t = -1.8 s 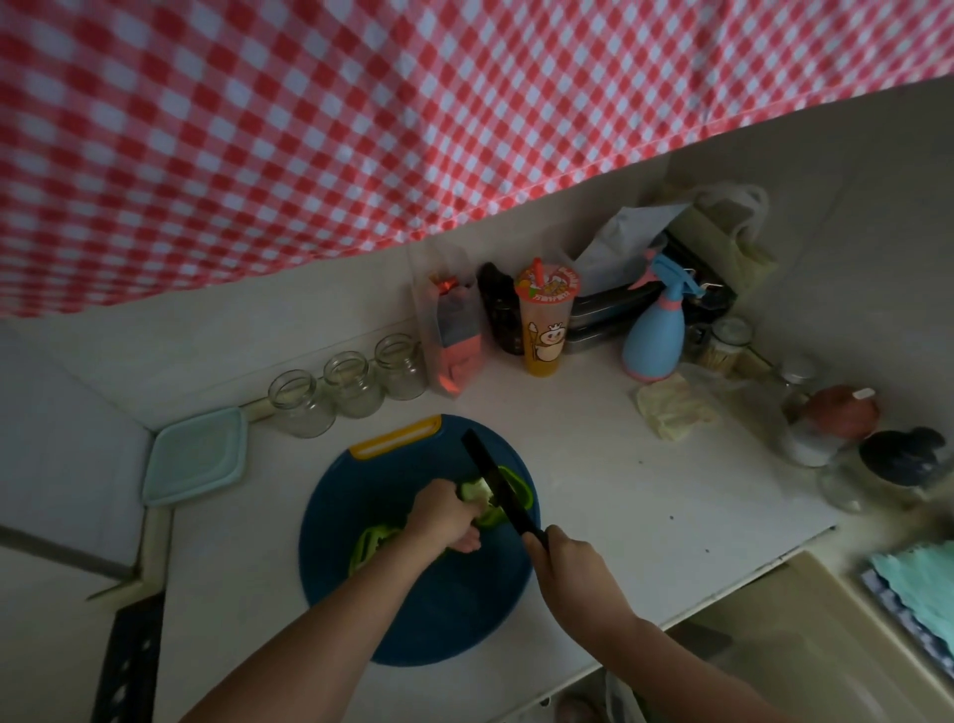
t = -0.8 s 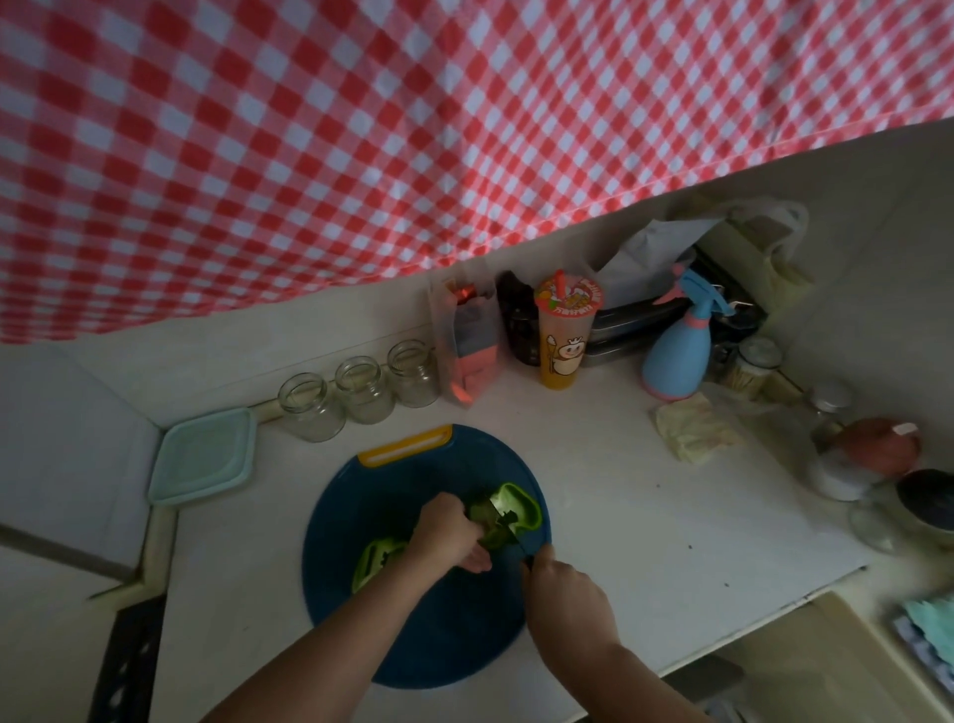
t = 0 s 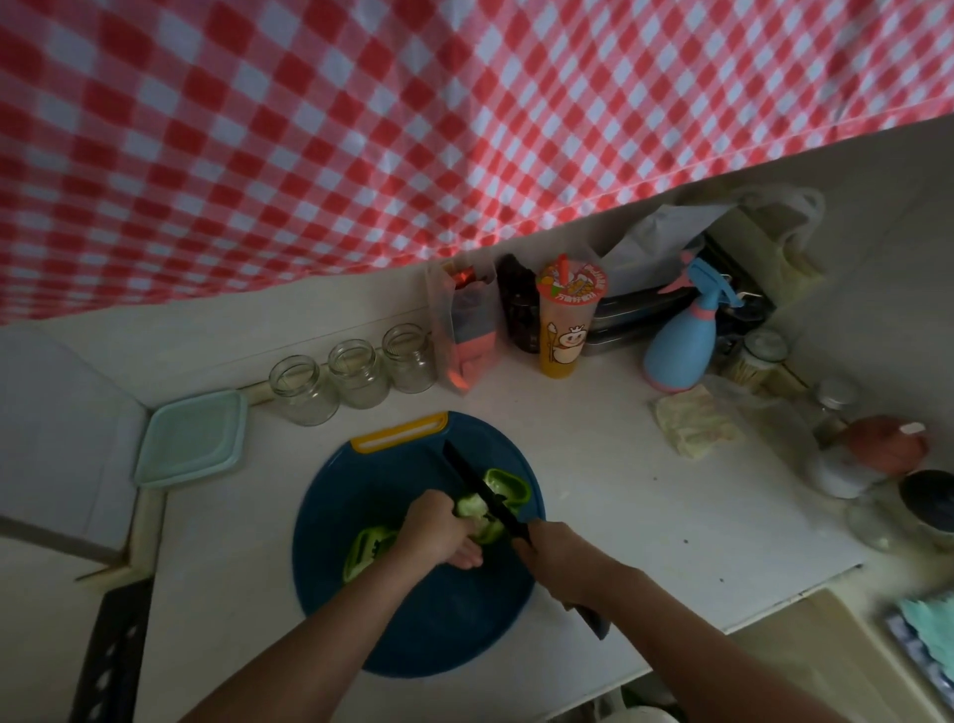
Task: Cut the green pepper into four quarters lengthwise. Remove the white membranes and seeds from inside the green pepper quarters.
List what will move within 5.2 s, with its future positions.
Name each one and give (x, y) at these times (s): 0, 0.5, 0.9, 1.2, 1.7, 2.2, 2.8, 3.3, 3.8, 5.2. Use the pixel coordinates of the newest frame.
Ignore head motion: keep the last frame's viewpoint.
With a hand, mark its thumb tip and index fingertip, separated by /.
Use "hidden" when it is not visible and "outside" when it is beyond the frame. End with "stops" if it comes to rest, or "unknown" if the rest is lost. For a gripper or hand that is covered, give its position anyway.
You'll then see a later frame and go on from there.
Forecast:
black kitchen knife: (511, 520) (501, 512) (500, 510) (490, 495) (544, 492) (545, 505) (623, 505) (611, 507) (585, 497) (585, 497)
green pepper quarter: (367, 550) (367, 550) (367, 550) (367, 550) (367, 550) (369, 568) (395, 511) (536, 533) (691, 561) (914, 710)
green pepper quarter: (473, 507) (471, 509) (416, 492) (421, 477) (449, 464) stops
left hand: (477, 525)/(454, 527) (481, 526)/(468, 544) (421, 508)/(404, 504) (417, 483)/(409, 475) (440, 473)/(420, 431) (371, 609)/(374, 503) (417, 528)/(401, 470) (530, 562)/(541, 479) (651, 587)/(653, 498) outside/(846, 671)
right hand: (515, 534)/(527, 553) (521, 528)/(522, 532) (511, 531)/(517, 536) (498, 512)/(508, 527) (547, 511)/(568, 538) (542, 539)/(568, 540) (626, 538)/(639, 531) (626, 539)/(632, 516) (631, 543)/(651, 566) outside

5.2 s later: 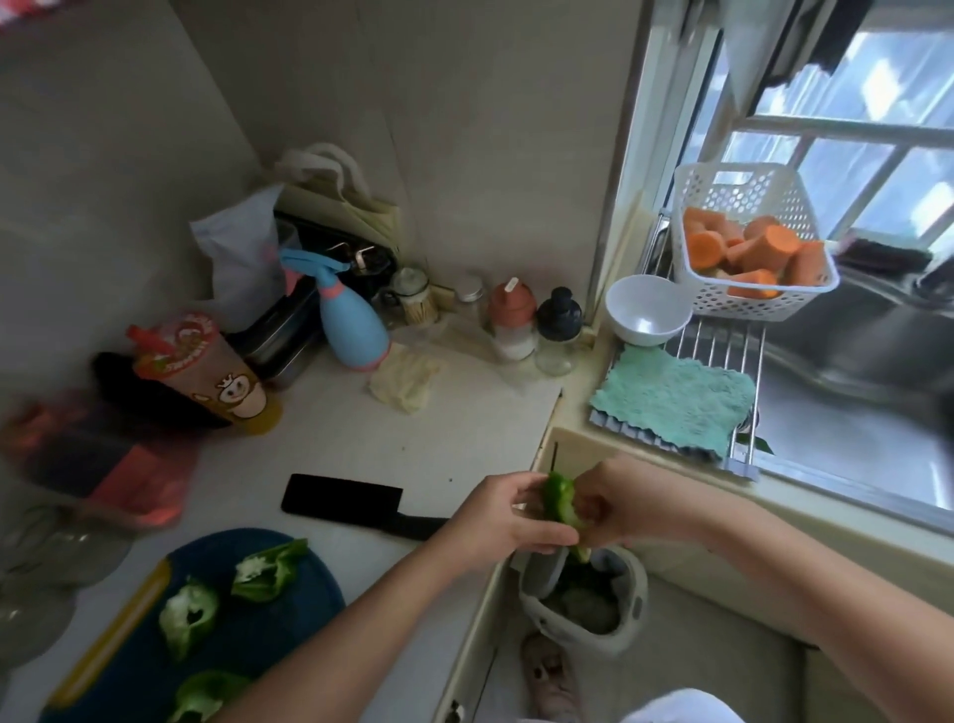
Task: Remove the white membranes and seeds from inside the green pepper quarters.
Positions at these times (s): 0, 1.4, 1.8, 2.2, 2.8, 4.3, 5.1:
green pepper quarter: (562, 507) (634, 491) (611, 488) (590, 511) (573, 505) (608, 501) (635, 513)
left hand: (575, 541)/(567, 488) (658, 523)/(628, 449) (638, 516)/(624, 440) (600, 539)/(591, 471) (567, 534)/(581, 472) (628, 549)/(621, 475) (656, 562)/(650, 494)
right hand: (578, 543)/(589, 530) (632, 497)/(629, 499) (619, 492)/(623, 498) (639, 510)/(633, 510) (631, 510)/(634, 521) (613, 536)/(612, 511) (647, 546)/(644, 534)

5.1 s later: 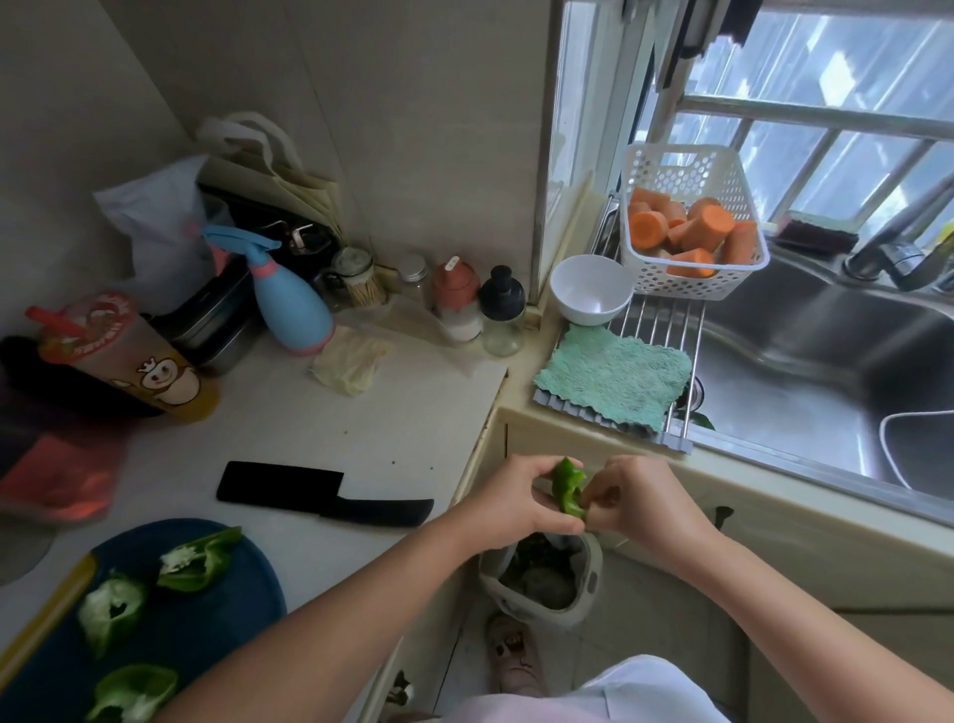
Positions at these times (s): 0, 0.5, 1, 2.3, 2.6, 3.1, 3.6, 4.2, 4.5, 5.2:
green pepper quarter: (568, 487) (562, 493) (551, 495) (520, 474) (530, 475) (541, 465) (503, 452) (491, 462) (483, 464) (461, 472)
left hand: (584, 533)/(584, 469) (576, 531)/(567, 464) (564, 527)/(556, 461) (534, 510)/(527, 450) (546, 511)/(539, 449) (553, 516)/(564, 452) (522, 488)/(517, 439) (498, 496)/(519, 450) (481, 494)/(510, 448) (465, 498)/(482, 464)
right hand: (578, 518)/(576, 508) (573, 511)/(575, 510) (574, 499)/(564, 501) (553, 500)/(553, 491) (535, 520)/(530, 488) (539, 510)/(546, 492) (572, 512)/(580, 506) (595, 530)/(555, 503) (590, 523)/(552, 494) (559, 491)/(558, 476)

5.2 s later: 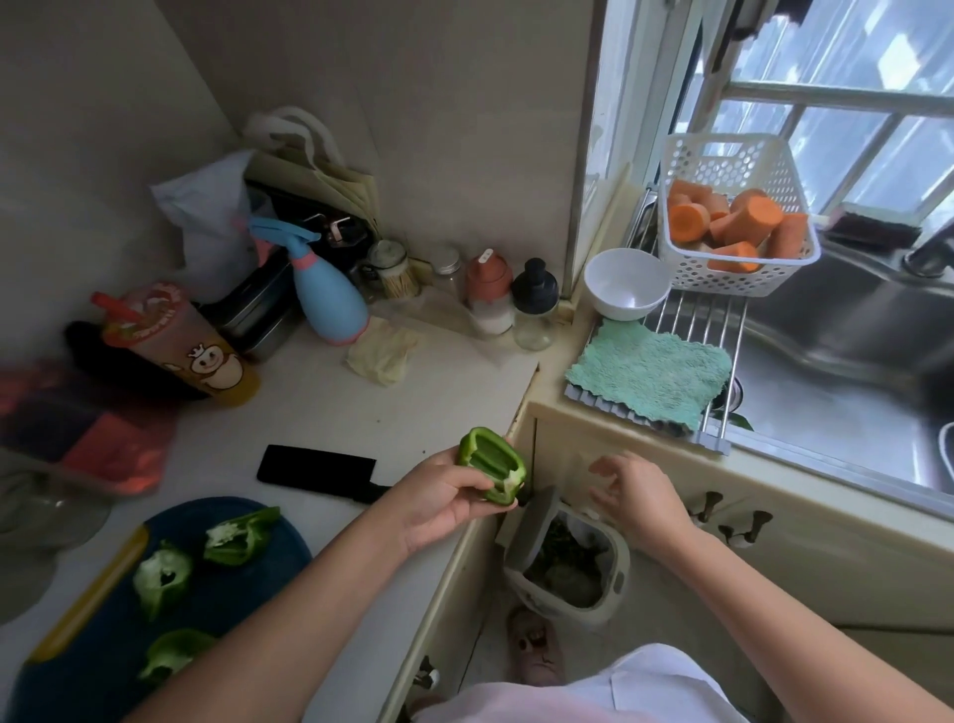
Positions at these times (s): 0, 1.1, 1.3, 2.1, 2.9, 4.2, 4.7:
green pepper quarter: (492, 464) (59, 715) (73, 708) (68, 695) stops
green pepper quarter: (176, 654) (176, 654) (176, 654) (173, 613) (456, 495) (523, 456) (524, 467)
left hand: (495, 489)/(513, 456) outside/(38, 714) outside/(57, 704) (147, 644)/(152, 586) (443, 511)/(440, 442) (527, 479)/(520, 423) (525, 486)/(518, 432)
right hand: (589, 487)/(588, 472) (289, 622)/(279, 603) (202, 686)/(211, 618) (175, 638)/(189, 619) (456, 536)/(466, 533) (585, 477)/(581, 483) (617, 508)/(601, 510)

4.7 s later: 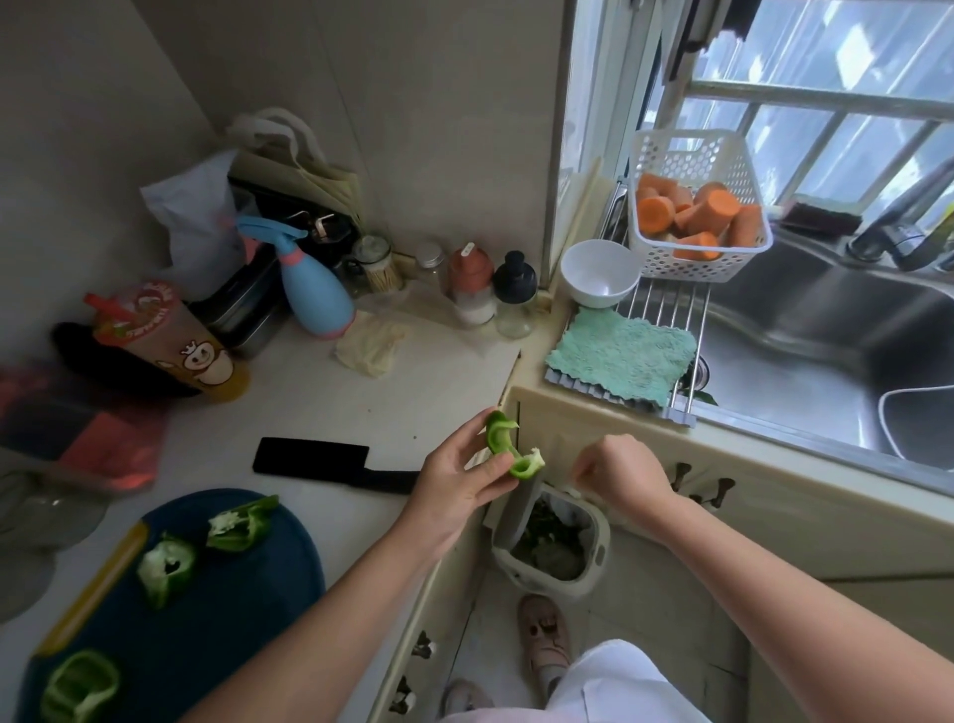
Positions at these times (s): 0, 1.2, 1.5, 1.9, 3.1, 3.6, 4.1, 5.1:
green pepper quarter: (510, 444) (543, 469) (527, 455) (526, 451) (529, 460) (544, 479) (543, 483) (517, 482)
left hand: (511, 460)/(503, 413) (551, 511)/(548, 440) (537, 488)/(528, 424) (536, 483)/(525, 419) (522, 470)/(528, 436) (552, 501)/(553, 446) (554, 507)/(551, 448) (504, 455)/(540, 478)
right hand: (595, 480)/(581, 483) (545, 506)/(560, 507) (531, 487)/(543, 487) (546, 478)/(542, 479) (573, 455)/(566, 453) (532, 475)/(533, 457) (533, 474)/(533, 456) (587, 463)/(574, 466)

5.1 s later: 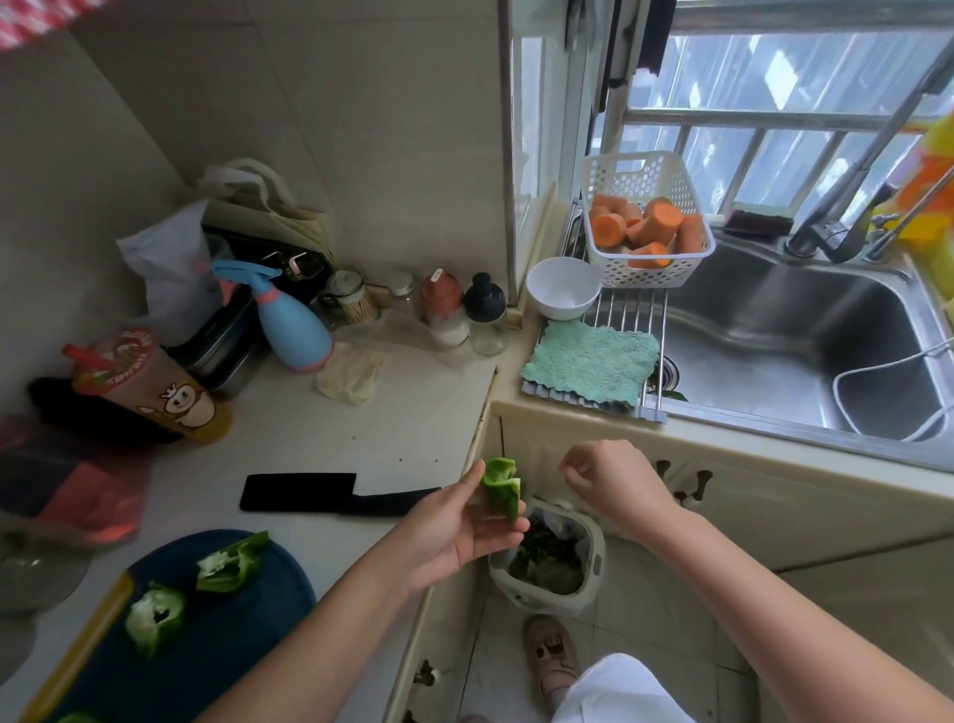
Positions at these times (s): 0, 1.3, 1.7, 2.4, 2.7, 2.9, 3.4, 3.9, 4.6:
green pepper quarter: (501, 489) (526, 503) (512, 496) (489, 491) (486, 486) (445, 485) (206, 626) outside outside
green pepper quarter: (153, 619) (153, 619) (153, 619) (153, 619) (153, 619) (153, 619) (153, 619) (153, 619) (89, 647)
left hand: (485, 463)/(522, 482) (522, 468)/(557, 499) (501, 479)/(535, 481) (485, 495)/(507, 455) (485, 489)/(496, 459) (450, 491)/(456, 463) (239, 638)/(236, 599) outside (40, 711)/(45, 682)
right hand: (566, 464)/(555, 469) (536, 470)/(529, 469) (570, 470)/(574, 470) (586, 467)/(568, 463) (583, 444)/(555, 442) (523, 443)/(516, 438) (323, 513)/(312, 513) (173, 632)/(108, 594) (114, 684)/(63, 615)

